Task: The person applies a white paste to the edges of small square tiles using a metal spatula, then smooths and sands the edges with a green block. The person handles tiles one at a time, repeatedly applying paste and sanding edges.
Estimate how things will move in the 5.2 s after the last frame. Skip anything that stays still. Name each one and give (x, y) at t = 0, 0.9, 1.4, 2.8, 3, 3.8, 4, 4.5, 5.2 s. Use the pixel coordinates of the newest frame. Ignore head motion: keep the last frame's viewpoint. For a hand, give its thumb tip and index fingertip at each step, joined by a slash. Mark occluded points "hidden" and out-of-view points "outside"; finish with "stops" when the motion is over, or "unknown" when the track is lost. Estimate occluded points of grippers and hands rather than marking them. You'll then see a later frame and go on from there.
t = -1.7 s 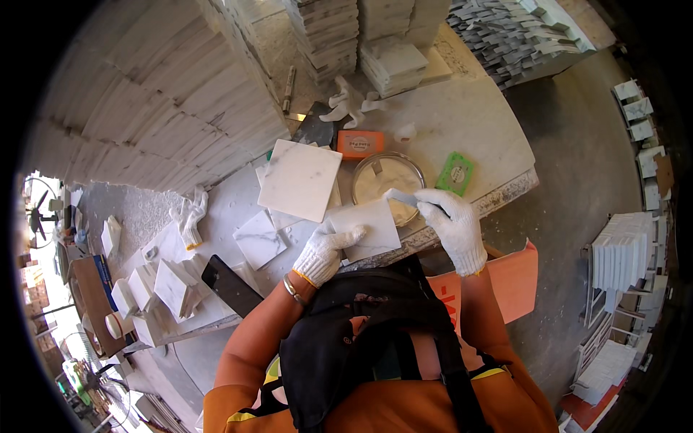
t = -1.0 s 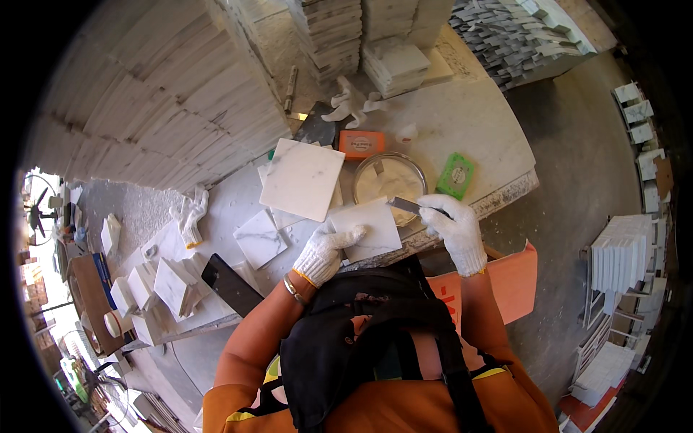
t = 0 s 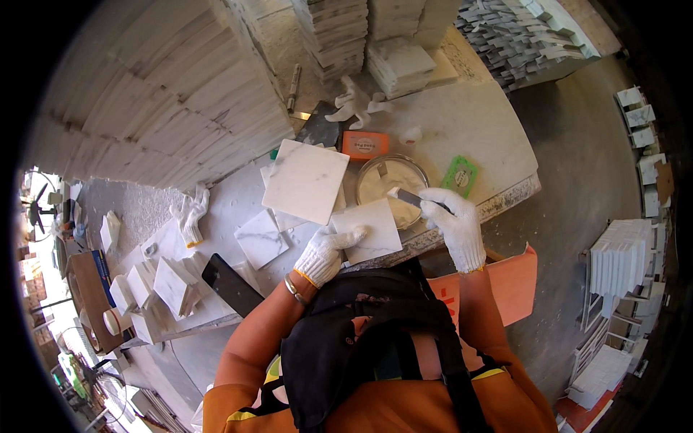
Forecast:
small translucent glue bottle: (412, 135) (412, 135) (412, 135) (442, 203) (440, 216) (432, 224) (431, 223) (430, 224) (444, 147)
right hand: (427, 204)/(422, 195) (425, 215)/(420, 204) (424, 191)/(432, 183) (453, 210)/(451, 189) (445, 226)/(448, 204) (434, 229)/(438, 209) (434, 229)/(438, 208) (436, 229)/(437, 209) (443, 152)/(445, 144)

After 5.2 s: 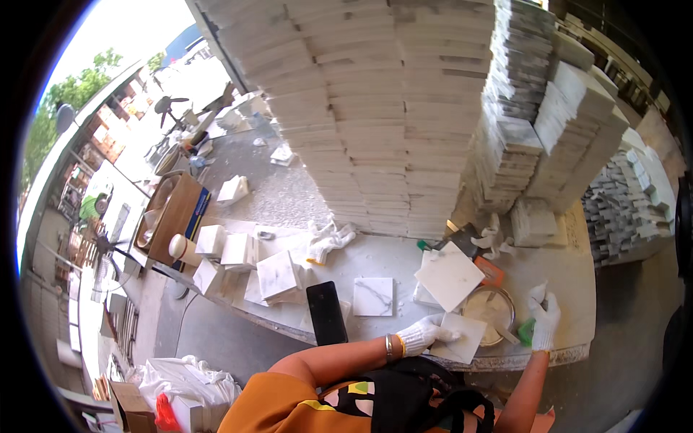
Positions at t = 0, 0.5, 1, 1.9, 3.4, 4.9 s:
metal spatula blade: (507, 336) (507, 336) (511, 335) (513, 322) (523, 327) (502, 346)
square white marble tile: (459, 337) (462, 331) (462, 335) (450, 335) (456, 335) (460, 272)
small translucent glue bottle: (537, 296) (528, 288) stops
left hand: (456, 335)/(462, 326) (461, 329)/(466, 317) (461, 333)/(465, 323) (447, 334)/(453, 325) (458, 330)/(459, 325) (469, 272)/(472, 250)
right hand: (532, 301)/(536, 295) (526, 292)/(529, 282) (510, 329)/(516, 322) (513, 331)/(514, 330) (514, 332)/(515, 328) (514, 349)/(516, 341)

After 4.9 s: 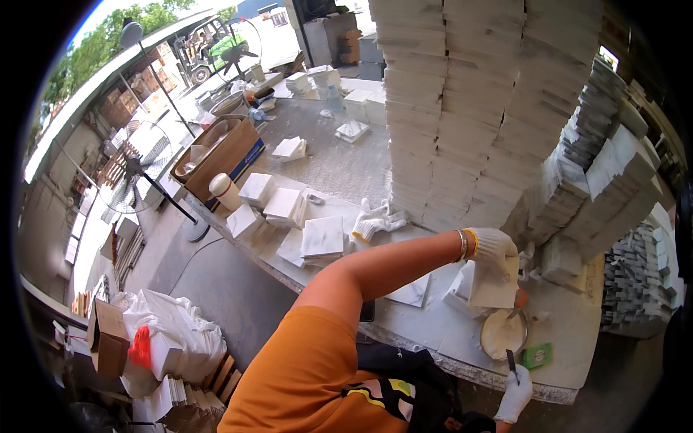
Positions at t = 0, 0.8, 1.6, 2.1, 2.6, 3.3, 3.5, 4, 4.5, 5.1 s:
metal spatula blade: (511, 362) hidden (523, 337) (501, 303) (503, 310) (504, 310) (489, 306) (495, 306) (494, 306) (514, 304)
left hand: (503, 283)/(508, 266) (571, 333)/(587, 317) (484, 306)/(509, 269) (474, 318)/(512, 272) (475, 319)/(509, 273) (476, 317)/(510, 273) (477, 317)/(509, 273) (477, 320)/(512, 272) (478, 319)/(512, 272) (477, 319)/(515, 280)
right hand: (512, 373)/(516, 367) (533, 363)/(534, 363) (524, 354)/(525, 347) (510, 320)/(515, 309) (509, 333)/(514, 318) (507, 333)/(512, 319) (493, 328)/(499, 314) (502, 327)/(507, 313) (506, 325)/(509, 312) (510, 324)/(513, 311)

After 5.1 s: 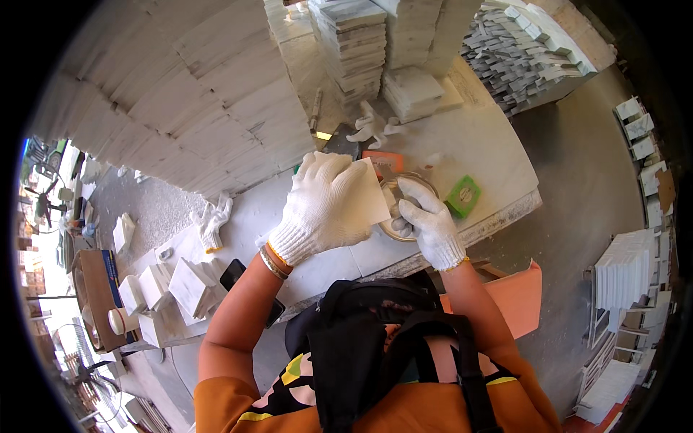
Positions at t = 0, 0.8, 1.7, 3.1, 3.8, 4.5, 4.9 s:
metal spatula blade: (390, 180) (364, 185) (376, 201) (377, 233) (392, 215) (406, 199) (422, 191)
square white marble tile: (353, 197) (352, 203) (351, 203) (356, 202) (356, 201) (356, 200) (342, 179)
left hand: (360, 232)/(363, 164) (351, 241)/(361, 177) (351, 241)/(361, 178) (356, 233)/(366, 173) (355, 234)/(365, 178) (353, 240)/(365, 183) (338, 202)/(337, 178)
right hand: (403, 203)/(396, 184) (379, 200)/(364, 188) (388, 222)/(374, 208) (379, 244)/(379, 233) (399, 241)/(404, 222) (412, 221)/(413, 215) (433, 206)/(427, 208)

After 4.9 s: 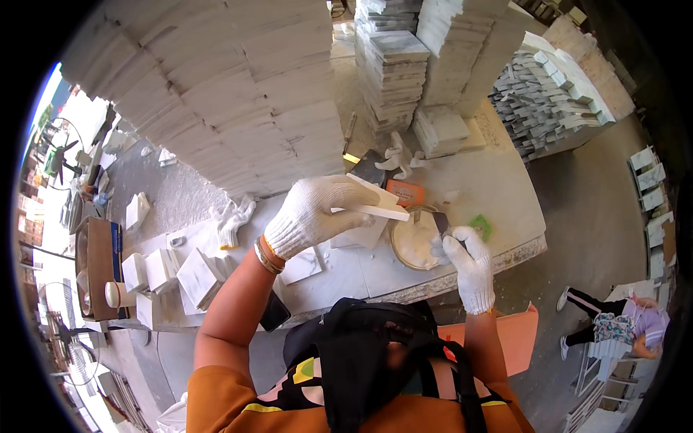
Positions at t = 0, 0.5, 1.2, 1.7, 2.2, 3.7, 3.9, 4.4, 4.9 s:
metal spatula blade: (440, 223) (395, 188) (386, 206) (361, 195) (384, 199) (396, 194) (359, 198) (375, 187) (383, 187)
left hand: (365, 222)/(367, 199) (367, 209)/(365, 188) (368, 209)/(368, 187) (368, 204)/(367, 186) (369, 207)/(365, 188) (368, 208)/(365, 194) (364, 208)/(362, 198) (367, 212)/(366, 197) (370, 211)/(367, 195)
right hand: (449, 238)/(443, 239) (424, 190)/(410, 175) (415, 199)/(398, 187) (388, 191)/(370, 179) (417, 199)/(402, 186) (415, 219)/(413, 200) (386, 219)/(380, 198) (388, 214)/(388, 190) (396, 210)/(394, 189)

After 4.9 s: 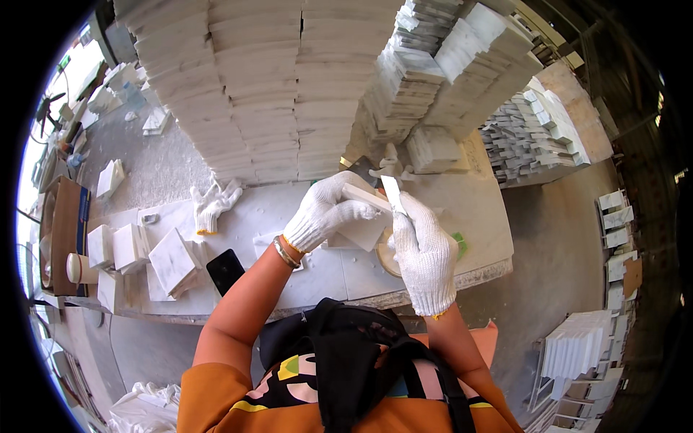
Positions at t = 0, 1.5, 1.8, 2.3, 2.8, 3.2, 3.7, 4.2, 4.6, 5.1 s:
metal spatula blade: (392, 194) (418, 229) (383, 203) (379, 236) (388, 234) (369, 240) (335, 259) (323, 263) (351, 268) (434, 270)
square white marble tile: (369, 199) (364, 222) (365, 223) (365, 225) (366, 224) stops
left hand: (372, 215)/(369, 200) (384, 220)/(398, 184) (356, 263)/(366, 187) (355, 261)/(362, 187) (357, 261)/(361, 188) (356, 260)/(353, 181) (319, 245)/(284, 204) (340, 278)/(340, 270) (269, 225)/(278, 220) (370, 260)/(389, 199)
right hand: (401, 217)/(402, 198) (434, 246)/(431, 229) (402, 217)/(396, 201) (402, 247)/(396, 232) (403, 249)/(400, 234) (386, 257)/(382, 238) (350, 281)/(346, 243) (347, 283)/(345, 247) (366, 291)/(367, 256) (435, 292)/(433, 285)

